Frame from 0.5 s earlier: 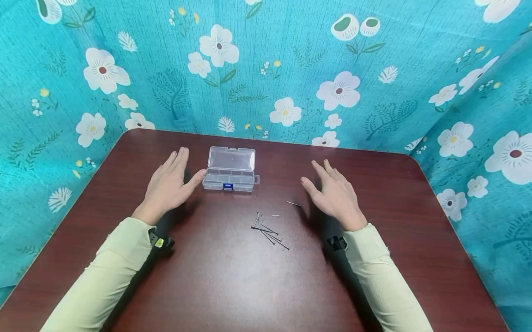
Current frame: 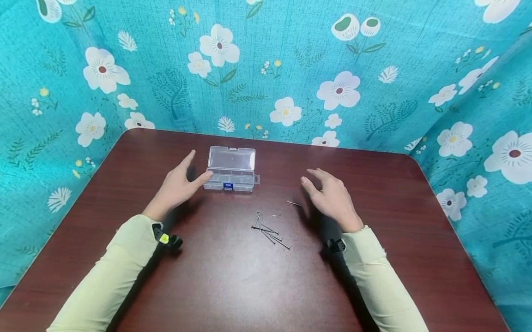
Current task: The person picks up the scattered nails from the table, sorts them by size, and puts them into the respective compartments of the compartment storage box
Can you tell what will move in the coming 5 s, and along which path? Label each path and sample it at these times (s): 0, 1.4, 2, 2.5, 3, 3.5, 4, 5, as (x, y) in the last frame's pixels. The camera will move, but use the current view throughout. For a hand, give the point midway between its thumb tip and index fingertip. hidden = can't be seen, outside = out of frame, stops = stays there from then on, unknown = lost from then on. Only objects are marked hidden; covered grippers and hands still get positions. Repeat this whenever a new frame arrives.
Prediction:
medium metal nail: (293, 203) (293, 203) (293, 203) (291, 204) (285, 193) (275, 190) (264, 186) (241, 180)
left hand: (206, 161) (218, 176) stops
right hand: (310, 175) (303, 195) (302, 205) (301, 208) (296, 196) (286, 190) (273, 185) (252, 181)

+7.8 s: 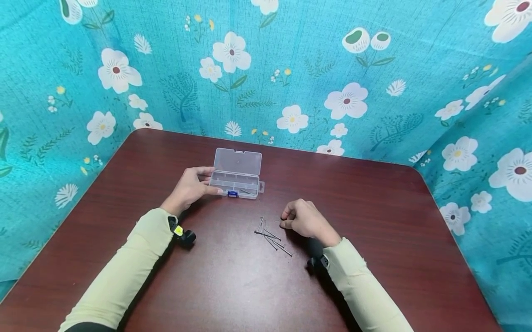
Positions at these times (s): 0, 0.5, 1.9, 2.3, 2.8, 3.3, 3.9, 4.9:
small silver nail: (279, 220) (278, 221) (263, 205) (255, 200) (247, 194) (235, 188) (228, 184) hidden
right hand: (286, 224) (286, 225) (272, 208) (263, 202) (253, 197) (243, 190) (236, 185) (246, 191)

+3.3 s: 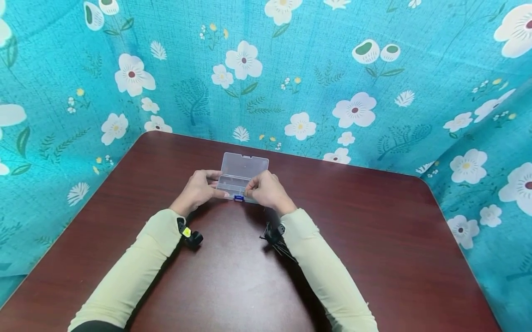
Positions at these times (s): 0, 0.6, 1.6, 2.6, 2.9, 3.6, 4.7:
right hand: (250, 194) (243, 189) (253, 195) (268, 208) (266, 208) (272, 210) (258, 196)

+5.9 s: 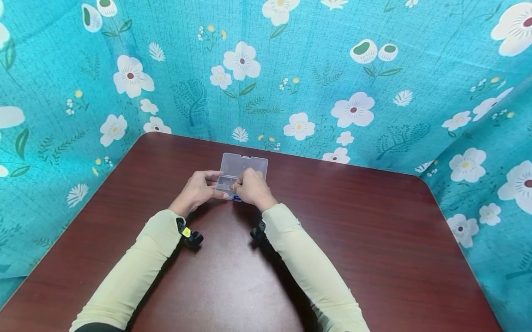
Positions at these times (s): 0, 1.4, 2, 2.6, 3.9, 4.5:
long dark nail: hidden hidden (275, 240) (277, 240) (270, 223) (265, 210)
right hand: (238, 191) (263, 213) (281, 236) (287, 248) (283, 228) (276, 212)

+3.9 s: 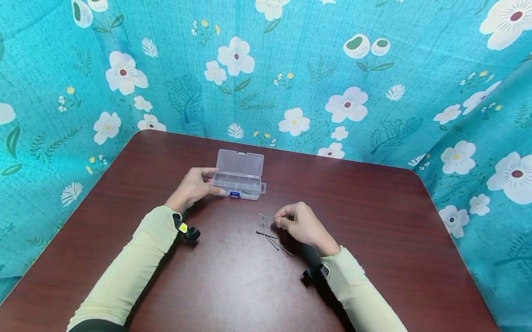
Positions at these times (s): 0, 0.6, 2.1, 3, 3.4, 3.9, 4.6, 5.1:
long dark nail: (267, 218) (261, 205) (246, 182) hidden hidden hidden hidden hidden
right hand: (280, 223) (273, 207) (260, 188) (271, 200) (274, 212) (277, 227) (276, 239) (283, 238)

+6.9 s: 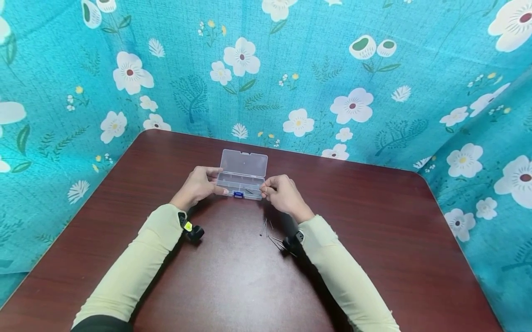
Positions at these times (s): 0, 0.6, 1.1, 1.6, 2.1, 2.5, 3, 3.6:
long dark nail: (254, 188) (246, 177) (245, 177) hidden hidden hidden hidden hidden
right hand: (266, 189) (258, 178) (257, 178) (259, 176) (267, 187) (275, 203) (280, 224) (287, 242)

